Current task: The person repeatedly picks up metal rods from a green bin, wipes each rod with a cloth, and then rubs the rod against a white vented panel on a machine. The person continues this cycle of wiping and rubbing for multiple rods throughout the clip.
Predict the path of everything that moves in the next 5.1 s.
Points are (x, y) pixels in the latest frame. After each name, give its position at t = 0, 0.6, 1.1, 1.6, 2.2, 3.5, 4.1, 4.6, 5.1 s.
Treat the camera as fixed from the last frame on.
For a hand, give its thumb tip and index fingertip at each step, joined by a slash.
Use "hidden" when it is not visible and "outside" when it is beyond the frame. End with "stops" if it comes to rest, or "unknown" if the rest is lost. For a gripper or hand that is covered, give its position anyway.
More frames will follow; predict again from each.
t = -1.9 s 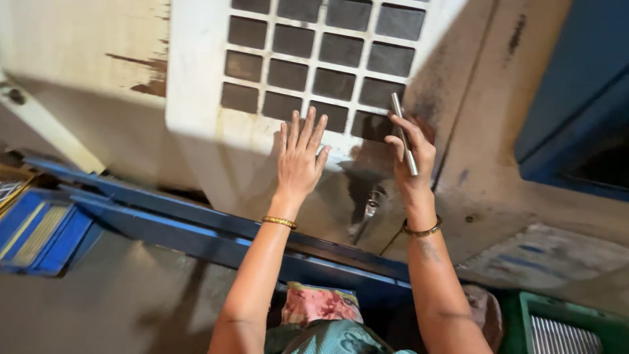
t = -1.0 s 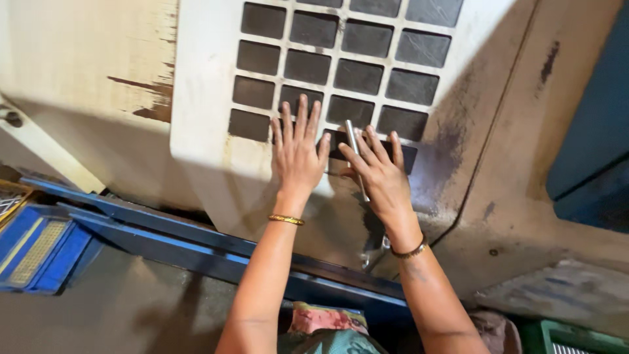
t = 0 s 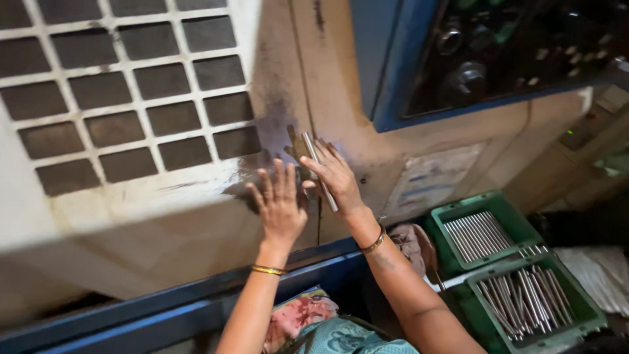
steel rod: (319, 172) (312, 161) (347, 154) (321, 162) (392, 128) (354, 126) (270, 133) (269, 134) (285, 139)
white sliding machine door with grid window: (128, 162) (128, 162) (128, 162) (134, 158) (140, 158) stops
left hand: (303, 192)/(289, 166) (287, 206)/(291, 179) (283, 213)/(293, 180) (273, 212)/(283, 183) (262, 212)/(272, 185) (280, 198)/(279, 178) (251, 134)/(227, 102) stops
right hand: (303, 186)/(305, 159) (297, 165)/(296, 146) (343, 156)/(329, 135) (319, 157)/(301, 153) (380, 131)/(381, 108) (342, 124)/(348, 105) (266, 141)/(257, 107) (259, 142)/(258, 106) (278, 139)/(263, 128)

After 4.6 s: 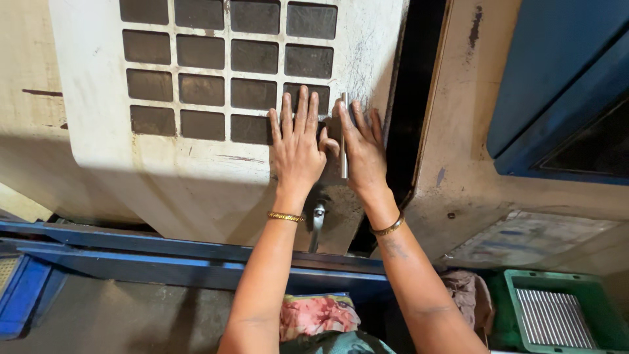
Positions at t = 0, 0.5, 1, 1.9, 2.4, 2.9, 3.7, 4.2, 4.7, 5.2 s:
steel rod: (344, 136) (360, 148) (373, 164) (421, 264) (401, 189) (356, 175) (296, 173) (311, 152) (295, 140) (292, 131)
machined steel rod: hidden hidden hidden hidden hidden hidden hidden hidden (268, 117) (284, 122)
white sliding machine door with grid window: (221, 126) (221, 126) (221, 126) (221, 126) (221, 126) (217, 129) (154, 122) (103, 117) (76, 114) (78, 116)
left hand: (325, 129)/(313, 93) (325, 130)/(313, 95) (320, 162)/(328, 153) (344, 245)/(353, 238) (341, 179)/(339, 152) (334, 202)/(332, 178) (277, 201)/(286, 177) (236, 191)/(235, 169) (204, 187)/(203, 164) (204, 194)/(206, 174)
right hand: (331, 141)/(343, 104) (352, 146)/(339, 128) (366, 143)/(349, 146) (411, 247)/(378, 247) (363, 179)/(383, 152) (333, 169)/(341, 150) (281, 173)/(285, 152) (319, 150)/(288, 134) (293, 112)/(290, 103) (317, 108)/(301, 106)

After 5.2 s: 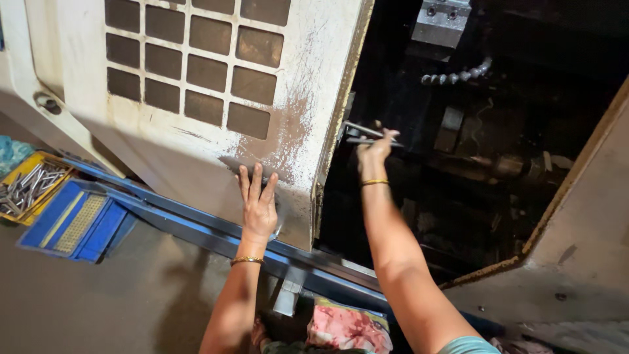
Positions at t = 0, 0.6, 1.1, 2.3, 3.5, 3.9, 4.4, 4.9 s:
steel rod: (374, 143) (364, 128) (349, 125) (344, 121) (356, 126) (356, 126) hidden hidden
machined steel rod: (365, 130) (347, 151) (351, 136) (351, 133) outside outside (468, 314) outside
white sliding machine door with grid window: (177, 99) (176, 99) (176, 99) (176, 99) (230, 105) (235, 101) (271, 105) (327, 119)
left hand: (272, 191)/(278, 173) (269, 193)/(277, 176) (268, 188)/(277, 171) (264, 182)/(272, 162) (269, 176)/(246, 162) (290, 182)/(268, 165) (373, 213)/(356, 194) (428, 244)/(417, 221)
right hand: (405, 120)/(387, 114) (369, 104)/(348, 117) (335, 121)/(369, 109) (324, 119)/(368, 101) outside outside (458, 321)/(459, 308) outside

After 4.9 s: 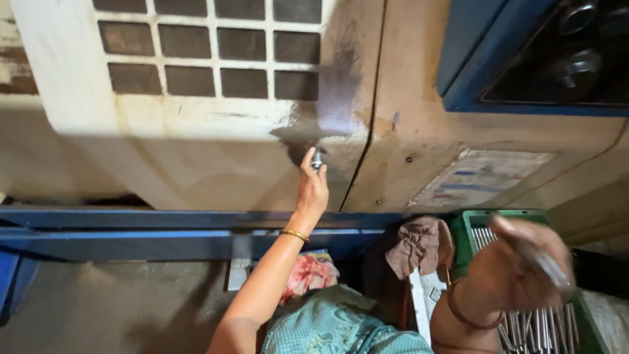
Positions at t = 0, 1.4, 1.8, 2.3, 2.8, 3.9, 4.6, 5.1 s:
machined steel rod: (536, 258) hidden (280, 280) (277, 276) (289, 271) (474, 283) (501, 303) (483, 290)
white sliding machine door with grid window: (206, 81) (335, 159) stops
small dark metal gauge: (434, 293) (434, 293) (434, 293) (434, 293) (434, 293) (431, 302) (440, 310) (471, 278)
left hand: (324, 167)/(309, 150) (294, 291)/(290, 281) (279, 286)/(282, 274) (275, 283)/(277, 270) (273, 275)/(272, 266) (425, 311)/(424, 304) (434, 305)/(436, 306) (467, 262)/(464, 273)
right hand: (509, 257)/(525, 237) (292, 289)/(286, 280) (287, 287)/(281, 271) (289, 284)/(288, 265) (299, 280)/(300, 268) (473, 294)/(474, 281) (502, 313)/(499, 301) (487, 300)/(482, 292)

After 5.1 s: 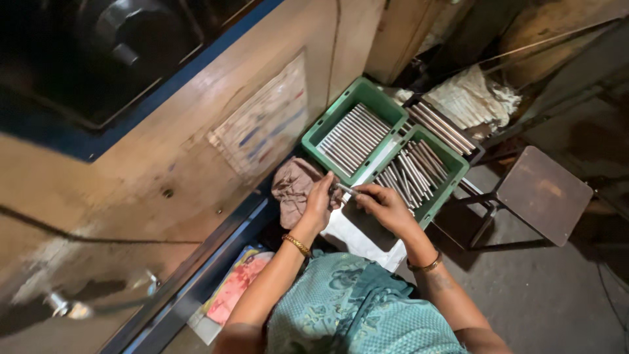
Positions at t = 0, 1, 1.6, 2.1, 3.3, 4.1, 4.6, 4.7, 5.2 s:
machined steel rod: (352, 192) (337, 197) (332, 195) (333, 196) (356, 169) (332, 155) (334, 151) (334, 151) hidden
small dark metal gauge: (336, 193) (327, 198) (322, 196) (324, 196) (334, 204) hidden hidden hidden (342, 222)
left hand: (330, 174)/(335, 185) (321, 173)/(328, 189) (312, 170)/(318, 183) (317, 171)/(324, 185) (334, 205)/(333, 198) (318, 188)/(317, 177) (296, 182)/(287, 166) (300, 185)/(292, 169) (290, 232)/(288, 220)
right hand: (359, 199)/(354, 192) (344, 205)/(339, 203) (339, 203)/(333, 187) (340, 205)/(334, 192) (358, 172)/(352, 169) (332, 152)/(328, 147) (334, 143)/(329, 135) (330, 153)/(323, 147) (320, 183)/(292, 157)

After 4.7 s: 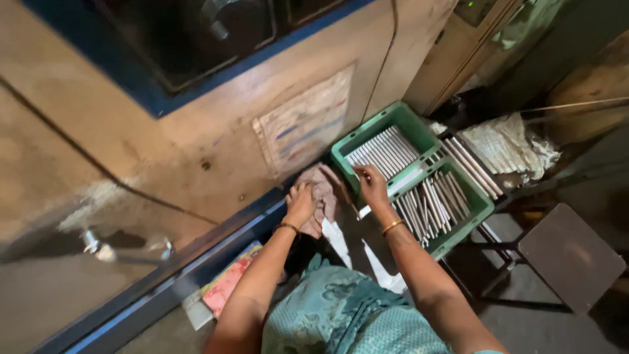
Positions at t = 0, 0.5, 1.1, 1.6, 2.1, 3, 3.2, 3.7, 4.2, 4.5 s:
pinkish-brown cloth: (318, 197) (313, 201) (303, 207) (267, 242) outside (201, 305) (194, 304) (166, 325) (233, 291) (213, 298)
left hand: (319, 195)/(315, 178) (301, 237)/(301, 226) (253, 284)/(256, 270) (241, 307)/(245, 290) (188, 316)/(206, 289) (181, 333)/(192, 276) (174, 324)/(186, 274) (151, 312)/(167, 277) (230, 277)/(226, 260) (177, 280)/(192, 279)
right hand: (355, 169)/(350, 163) (339, 197)/(318, 166) (310, 167)/(314, 155) (271, 210)/(267, 191) outside (194, 313)/(207, 270) (194, 310)/(207, 268) (191, 353)/(181, 342) (216, 317)/(213, 337) (210, 313)/(202, 303)

